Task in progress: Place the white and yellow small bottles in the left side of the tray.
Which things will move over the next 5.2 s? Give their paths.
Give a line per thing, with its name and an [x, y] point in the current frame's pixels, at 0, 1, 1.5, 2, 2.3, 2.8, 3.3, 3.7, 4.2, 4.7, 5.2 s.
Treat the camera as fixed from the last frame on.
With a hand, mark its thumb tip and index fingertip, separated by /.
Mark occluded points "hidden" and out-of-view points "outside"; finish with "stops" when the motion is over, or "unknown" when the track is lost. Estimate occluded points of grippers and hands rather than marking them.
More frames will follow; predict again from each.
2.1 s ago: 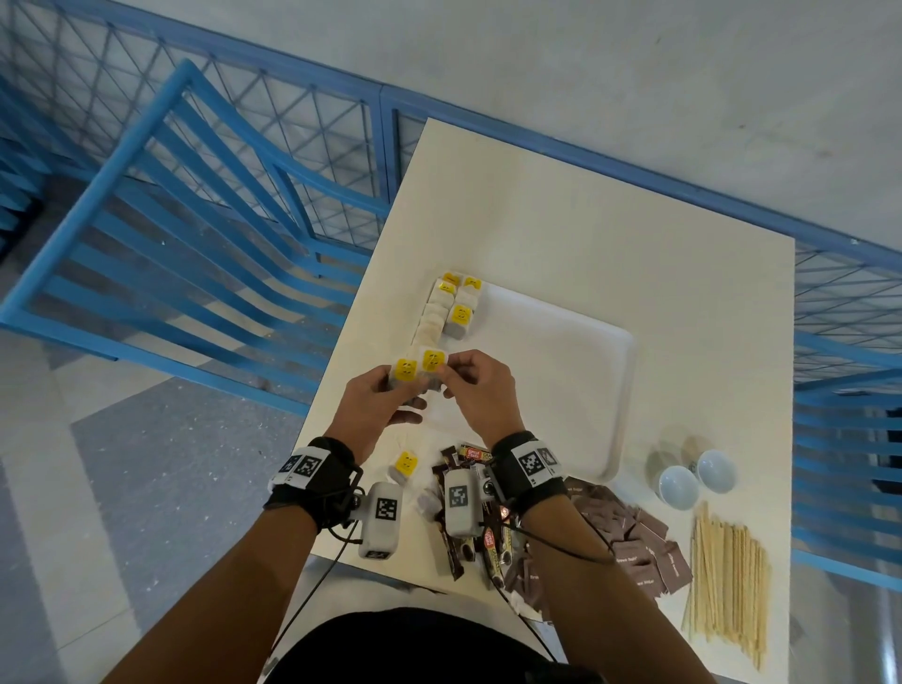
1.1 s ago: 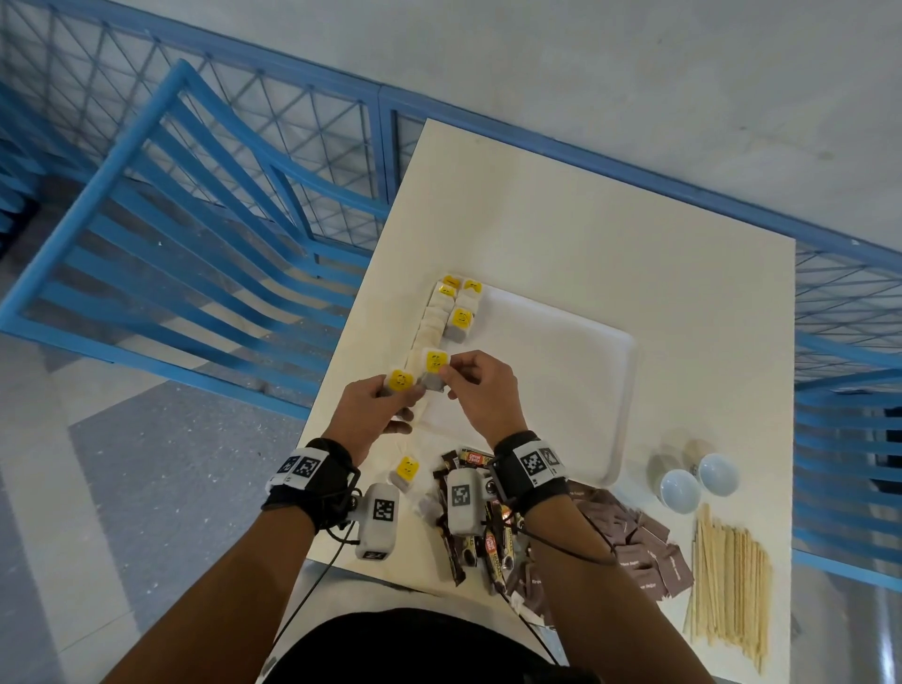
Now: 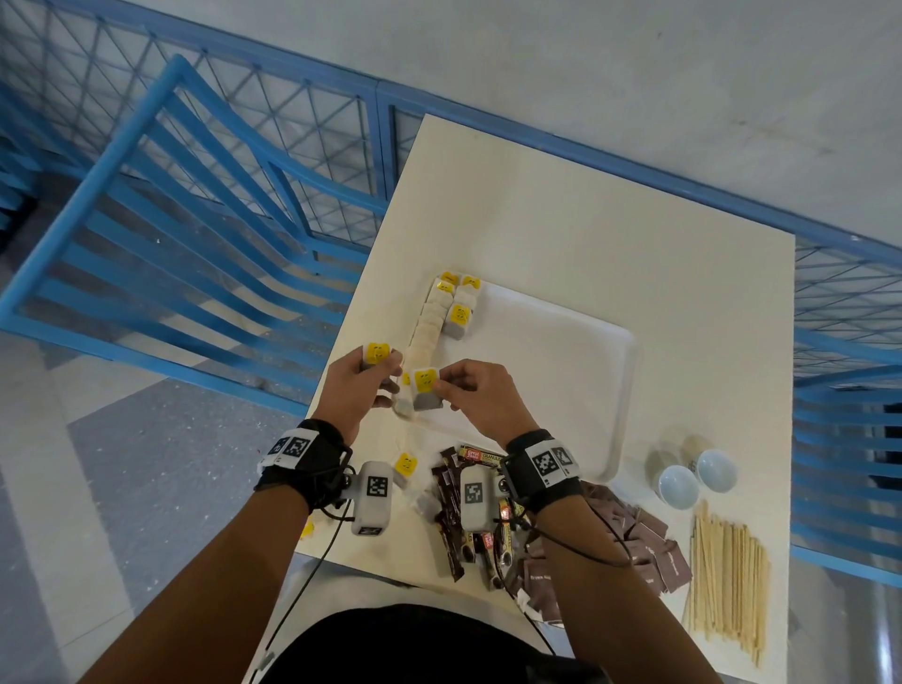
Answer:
small white bottle with yellow label: [426, 386] [433, 364] [439, 351] [456, 323] stops
small white bottle with yellow label: [376, 354] [405, 374] [409, 363] [393, 362] [393, 359] [394, 362] [407, 368] [419, 370] [423, 387] [423, 396] [415, 390]
left hand: [396, 355]/[398, 360] [413, 388]/[427, 389] [427, 367]/[428, 375] [406, 367]/[412, 373] [407, 364]/[415, 366] [406, 373]/[415, 371] [412, 384]/[415, 373] [419, 379]/[421, 383] [422, 396]/[425, 392] [421, 410]/[426, 397] [420, 392]/[428, 399]
right hand: [437, 384]/[439, 382] [444, 365]/[447, 364] [435, 361]/[437, 364] [447, 330]/[456, 334] [449, 333]/[469, 332] [456, 336]/[466, 339] [438, 352]/[438, 351] [429, 362]/[429, 361] [434, 365]/[433, 363] [432, 374]/[433, 366] [420, 377]/[418, 377]

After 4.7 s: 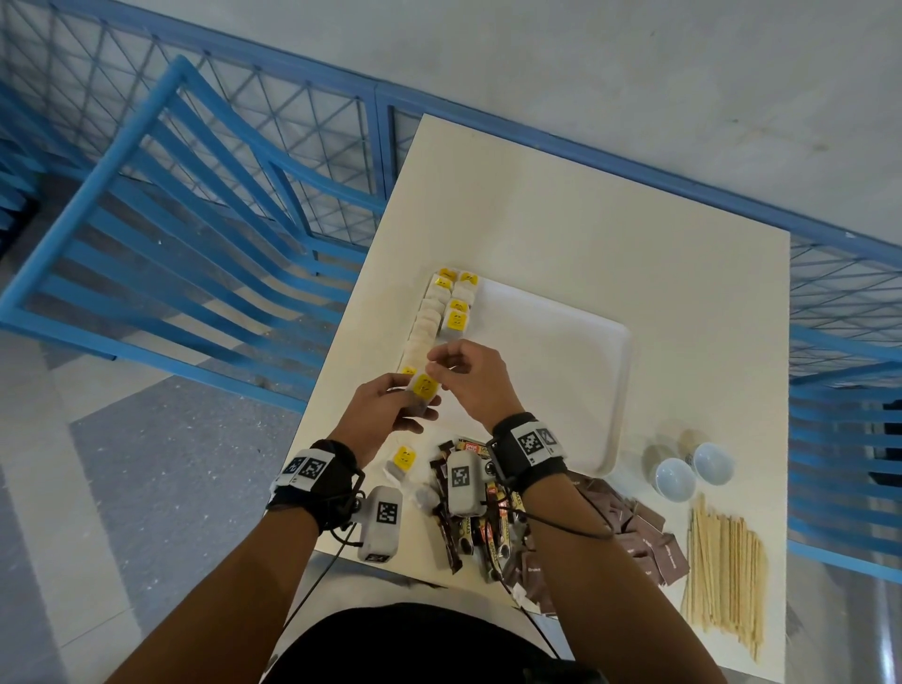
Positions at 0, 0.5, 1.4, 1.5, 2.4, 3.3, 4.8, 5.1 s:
small white bottle with yellow label: [421, 388] [414, 383] [420, 373] [417, 368] [448, 334] stops
small white bottle with yellow label: [402, 461] [402, 461] [402, 461] [402, 461] [402, 461] [402, 461] [398, 446] [357, 483]
small white bottle: hidden hidden hidden hidden hidden hidden [330, 461] [306, 461]
left hand: [419, 402]/[424, 389] [418, 384]/[426, 391] [418, 375]/[418, 378] [416, 372]/[414, 375] [385, 388]/[395, 387] [378, 390]/[388, 389] [336, 466]/[330, 451] [314, 465]/[312, 452]
right hand: [431, 366]/[431, 359] [418, 369]/[416, 370] [431, 371]/[423, 371] [435, 373]/[423, 370] [453, 336]/[453, 339] [457, 340]/[461, 340] [389, 446]/[399, 446] [352, 486]/[350, 478]

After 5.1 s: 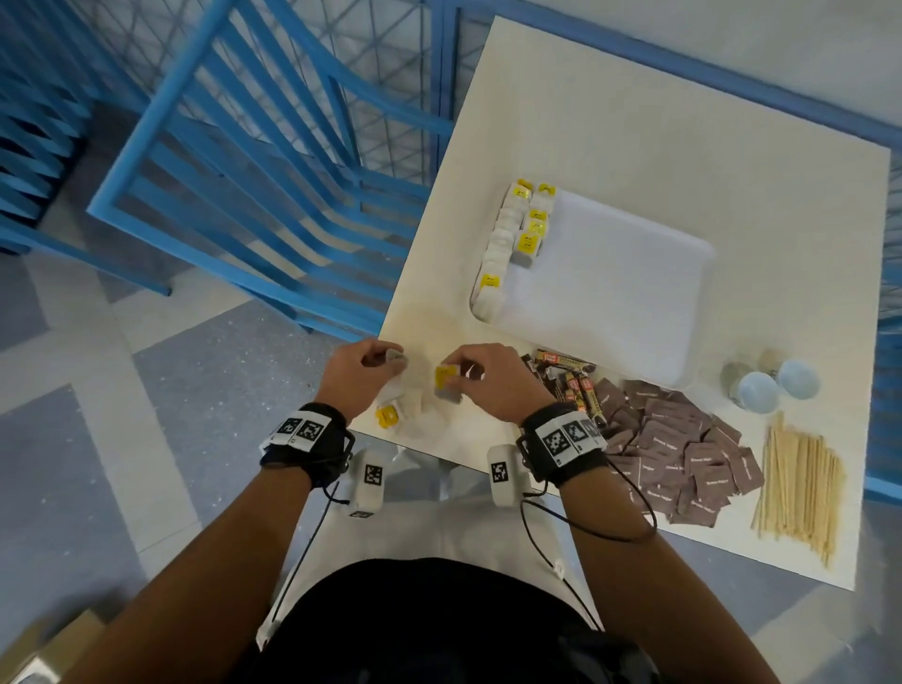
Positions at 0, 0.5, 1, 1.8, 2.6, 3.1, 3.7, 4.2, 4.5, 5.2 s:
small white bottle with yellow label: [447, 379] [431, 404] [515, 377] [503, 358] [504, 292] [528, 264] [533, 255] [525, 252] [526, 248] [530, 243]
small white bottle: hidden hidden [508, 404] hidden hidden hidden hidden hidden hidden [500, 272]
small white bottle: [410, 405] hidden hidden [472, 381] [468, 316] [485, 306] [481, 289] [472, 288] [474, 287] hidden
small white bottle: [395, 358] [385, 404] hidden hidden hidden hidden hidden hidden hidden hidden
small white bottle with yellow label: [389, 415] [404, 405] [418, 396] hidden hidden hidden hidden hidden hidden hidden
left hand: [403, 362]/[399, 351] [395, 410]/[393, 395] [414, 393]/[419, 390] [459, 374]/[476, 370] [487, 292]/[501, 295] [511, 277]/[512, 285] [486, 289]/[486, 292] [477, 283]/[478, 284] [479, 276]/[480, 278] [494, 289]/[491, 293]
right hand: [445, 378]/[442, 372] [430, 404]/[434, 399] [516, 373]/[520, 370] [504, 355]/[516, 347] [504, 291]/[510, 279] [530, 259]/[533, 256] [537, 261]/[542, 263] [525, 258]/[536, 261] [542, 250]/[545, 249] [500, 260]/[500, 262]

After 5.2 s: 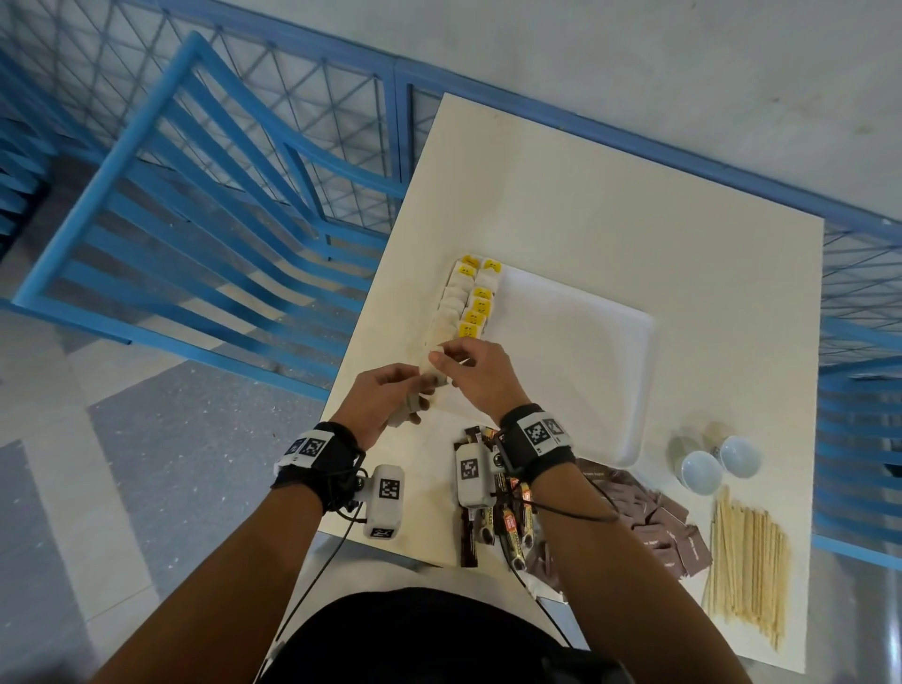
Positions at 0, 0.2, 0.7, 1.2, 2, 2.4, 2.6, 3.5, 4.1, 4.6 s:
small white bottle: [434, 365] [434, 367] [467, 346] stops
small white bottle: hidden hidden hidden hidden [414, 382] [437, 377] [438, 380] [463, 363] [462, 357] [463, 351]
left hand: [429, 381]/[429, 382] [429, 381]/[428, 385] [421, 404]/[421, 394] [406, 398]/[412, 391] [407, 360]/[428, 380] [422, 378]/[428, 382] [422, 382]/[422, 371] [417, 387]/[423, 381] [402, 405]/[423, 389] [414, 394]/[417, 378]
right hand: [435, 351]/[437, 352] [440, 354]/[441, 356] [466, 354]/[472, 358] [464, 351]/[475, 347] [422, 380]/[428, 369] [438, 383]/[442, 365] [440, 378]/[443, 365] [467, 369]/[474, 368] [465, 364]/[473, 363] [453, 362]/[457, 363]

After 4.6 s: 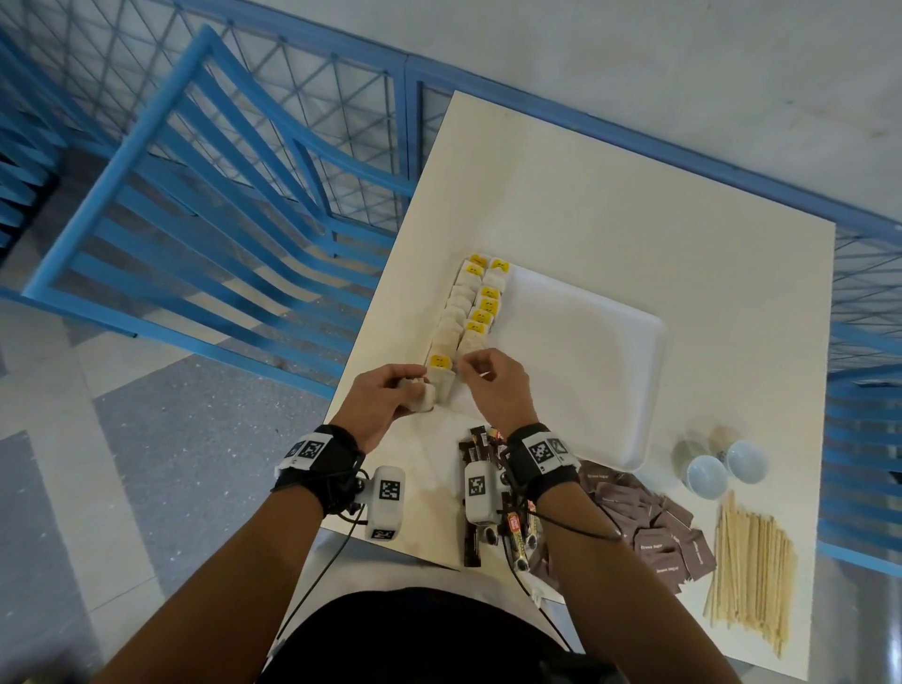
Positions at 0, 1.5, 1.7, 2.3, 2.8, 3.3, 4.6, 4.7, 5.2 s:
small white bottle: [420, 396] [441, 374] [457, 374] [470, 368] stops
small white bottle with yellow label: hidden hidden hidden hidden hidden [419, 408] [461, 389] stops
left hand: [420, 393]/[424, 377] [438, 390]/[435, 390] [432, 396]/[432, 393] [412, 408]/[419, 400] [411, 407]/[419, 397] [433, 407]/[428, 379] [431, 391]/[414, 380] [434, 387]/[412, 379] [429, 376]/[411, 380]
right hand: [460, 361]/[464, 363] [451, 388]/[454, 386] [467, 382]/[471, 383] [479, 383]/[479, 382] [473, 380]/[479, 381] [428, 399]/[429, 386] [467, 390]/[470, 388] stops

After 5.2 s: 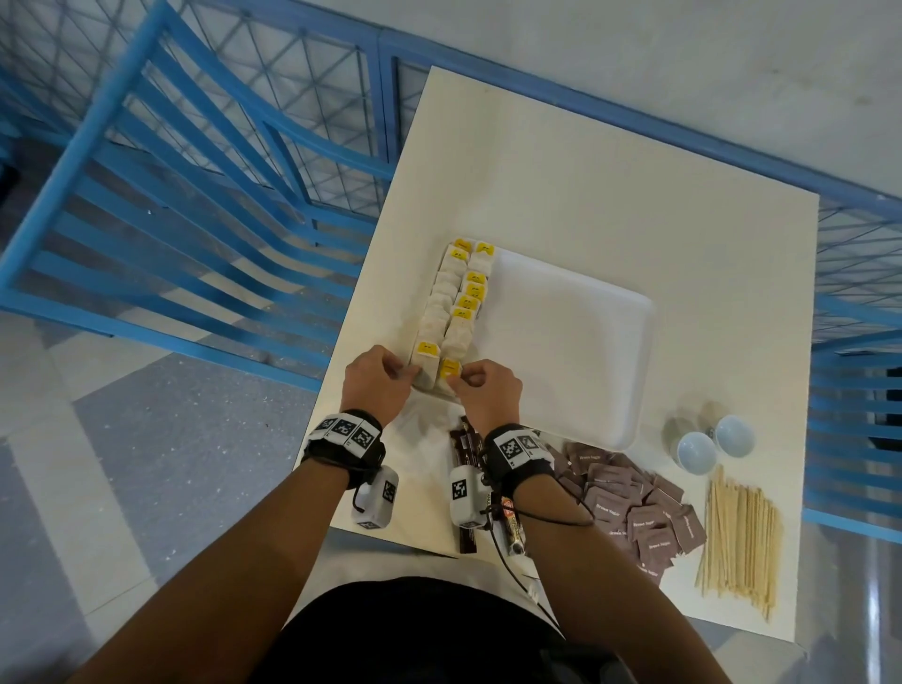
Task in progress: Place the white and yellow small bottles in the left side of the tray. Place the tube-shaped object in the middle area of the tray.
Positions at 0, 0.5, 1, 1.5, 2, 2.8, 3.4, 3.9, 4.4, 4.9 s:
brown and gold tube-shaped sachet: hidden [497, 428] [497, 428] [512, 433] [493, 429] [486, 424] [513, 381] [528, 364] [545, 346] [517, 291]
dark brown tube-shaped sachets: hidden [469, 443] [469, 443] [470, 443] [461, 432] [436, 397] [463, 366] [481, 347] [488, 330] [442, 344]
left hand: [416, 366]/[399, 370] [422, 380]/[413, 383] [486, 454]/[454, 459] [477, 444]/[459, 447] [466, 440]/[461, 440] [436, 399]/[444, 396] [493, 364]/[489, 385] [522, 338]/[504, 364] [527, 325]/[513, 345] [456, 320]/[471, 325]
right hand: [449, 376]/[458, 376] [486, 382]/[479, 379] [503, 466]/[525, 450] [500, 466]/[511, 454] [497, 443]/[500, 439] [474, 438]/[495, 426] [485, 383]/[504, 402] [534, 372]/[530, 352] [543, 356]/[546, 341] [527, 297]/[527, 289]

